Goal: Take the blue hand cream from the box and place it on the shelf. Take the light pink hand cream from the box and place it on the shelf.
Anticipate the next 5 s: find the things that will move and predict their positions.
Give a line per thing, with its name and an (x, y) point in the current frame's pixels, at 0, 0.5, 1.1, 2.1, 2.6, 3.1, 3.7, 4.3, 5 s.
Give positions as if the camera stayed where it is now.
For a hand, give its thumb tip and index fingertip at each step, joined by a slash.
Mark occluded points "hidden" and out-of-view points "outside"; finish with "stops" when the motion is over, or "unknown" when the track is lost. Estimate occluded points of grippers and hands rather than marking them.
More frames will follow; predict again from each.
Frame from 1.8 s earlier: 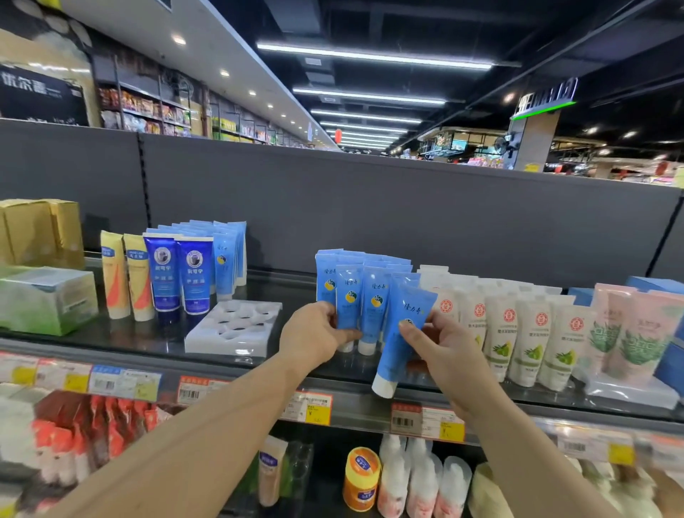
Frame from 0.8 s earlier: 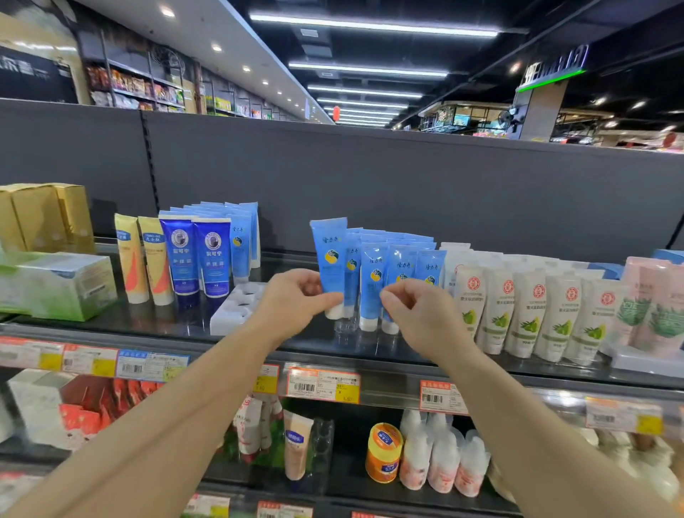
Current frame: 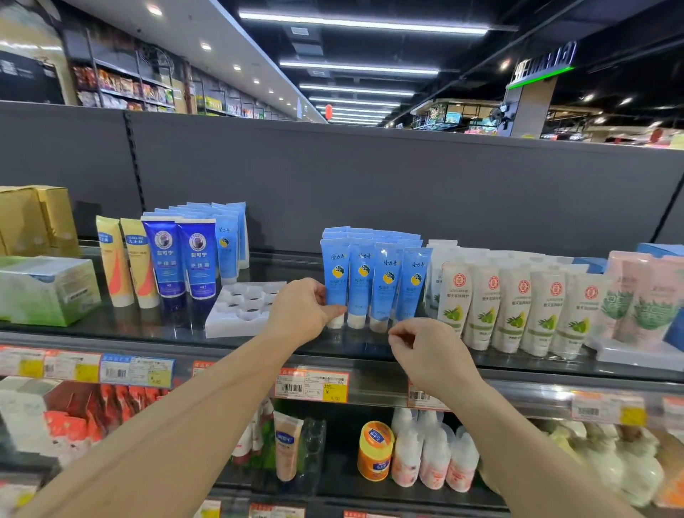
light blue hand cream tube: (336, 280) (336, 279) (334, 280) (316, 287) hidden hidden hidden hidden hidden
left hand: (346, 303)/(333, 295) (346, 304)/(331, 294) (345, 307)/(328, 299) (116, 361)/(108, 342) outside outside outside outside outside
right hand: (391, 332)/(383, 330) (389, 335)/(382, 333) (395, 333)/(387, 330) (153, 361)/(150, 354) outside outside outside outside outside

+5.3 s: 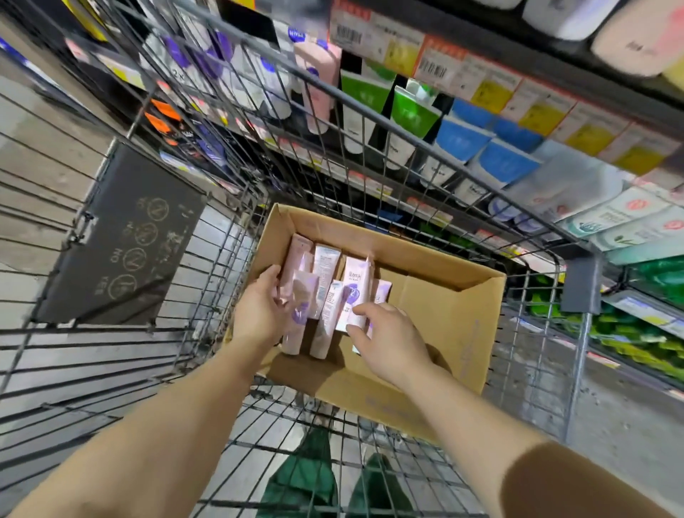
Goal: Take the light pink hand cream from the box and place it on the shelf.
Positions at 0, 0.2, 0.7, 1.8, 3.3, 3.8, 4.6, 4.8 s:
light pink hand cream tube: (354, 292) (354, 295) (355, 295) (411, 307) hidden hidden hidden hidden
light pink hand cream tube: (299, 312) (299, 312) (316, 316) (340, 314) hidden hidden hidden hidden
left hand: (295, 300)/(274, 265) (308, 301)/(285, 274) (325, 307)/(310, 282) (352, 332)/(339, 315) unknown
right hand: (351, 320)/(352, 303) (353, 329)/(355, 312) (353, 330)/(357, 313) (400, 331)/(408, 317) unknown

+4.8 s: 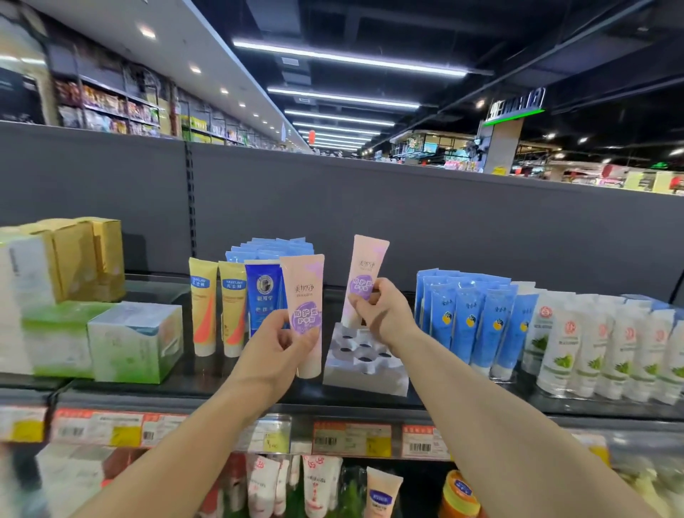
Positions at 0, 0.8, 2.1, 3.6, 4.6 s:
light pink hand cream tube: (362, 281) (360, 284) (347, 293) stops
light pink hand cream tube: (306, 313) (336, 302) (387, 294) (378, 304) (378, 304)
left hand: (315, 325)/(307, 316) (350, 317)/(343, 305) (370, 375)/(369, 361) outside outside
right hand: (351, 294)/(360, 285) (368, 251)/(362, 263) (395, 261)/(393, 265) outside/(214, 469) outside

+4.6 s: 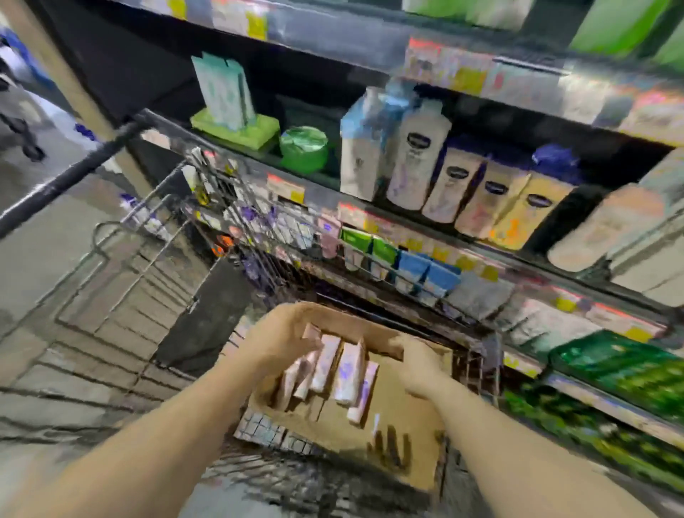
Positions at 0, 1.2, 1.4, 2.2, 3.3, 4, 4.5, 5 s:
light pink hand cream tube: (363, 391) (356, 387) (363, 388) (455, 332) hidden hidden outside hidden
light pink hand cream tube: (348, 373) (334, 352) (313, 353) (409, 303) hidden outside outside hidden
left hand: (318, 341)/(321, 312) (333, 383)/(334, 374) (317, 382)/(315, 375) (418, 348)/(397, 331) unknown
right hand: (387, 356)/(387, 347) (349, 352)/(349, 355) (351, 390)/(367, 390) (433, 349)/(444, 341) unknown

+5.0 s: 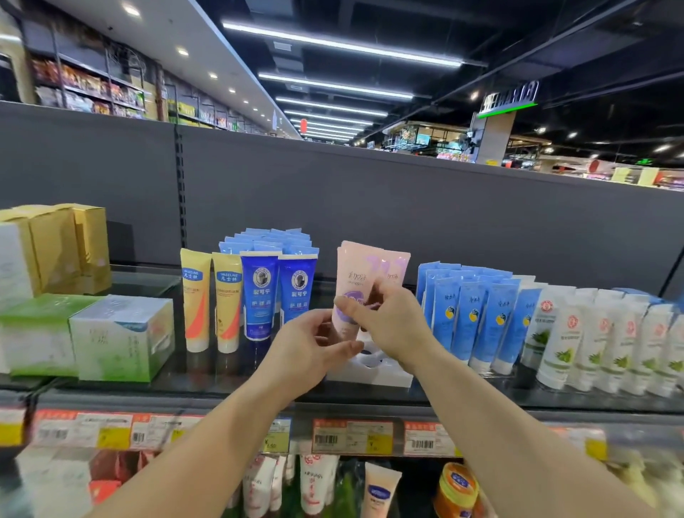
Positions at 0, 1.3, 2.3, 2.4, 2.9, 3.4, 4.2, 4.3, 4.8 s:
left hand: (362, 339)/(352, 316) (347, 359)/(339, 338) unknown
right hand: (337, 297)/(350, 286) (359, 316)/(384, 300) unknown

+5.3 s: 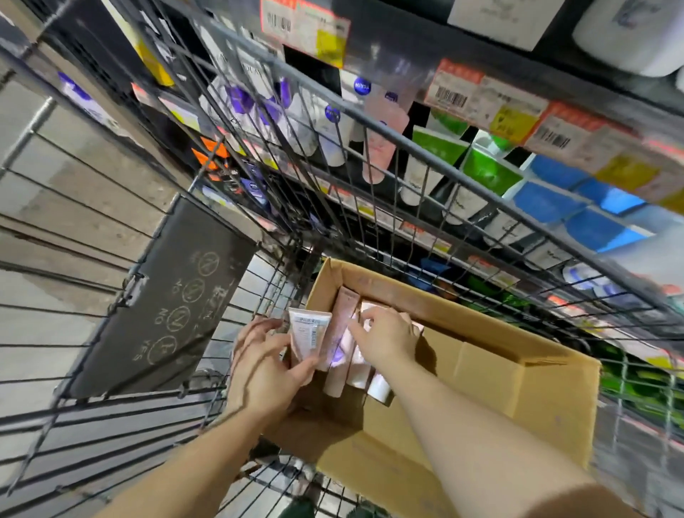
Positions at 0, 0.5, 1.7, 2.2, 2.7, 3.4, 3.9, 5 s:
right hand: (354, 315)/(359, 320) (372, 324)/(371, 342) unknown

